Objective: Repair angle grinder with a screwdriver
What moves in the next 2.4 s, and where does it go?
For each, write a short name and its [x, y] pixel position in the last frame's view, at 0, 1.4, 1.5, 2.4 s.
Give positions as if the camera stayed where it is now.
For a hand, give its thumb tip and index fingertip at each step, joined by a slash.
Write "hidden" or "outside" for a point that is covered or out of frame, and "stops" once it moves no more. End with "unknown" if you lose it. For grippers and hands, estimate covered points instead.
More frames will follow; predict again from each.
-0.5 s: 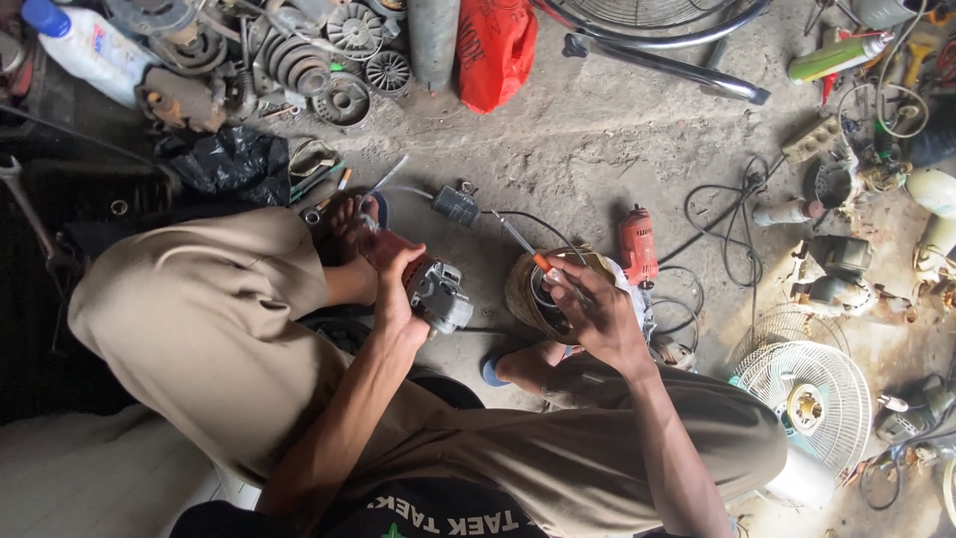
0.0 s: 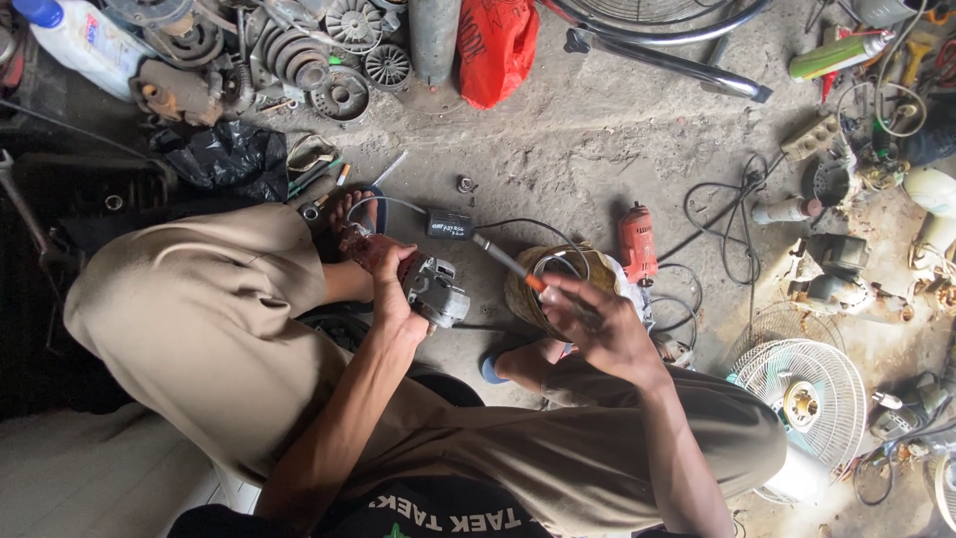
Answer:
orange-handled screwdriver: [535, 282] [520, 310] stops
left hand: [414, 242]/[411, 251] [437, 248]/[419, 246] stops
right hand: [553, 318]/[543, 281] [548, 319]/[522, 304] stops

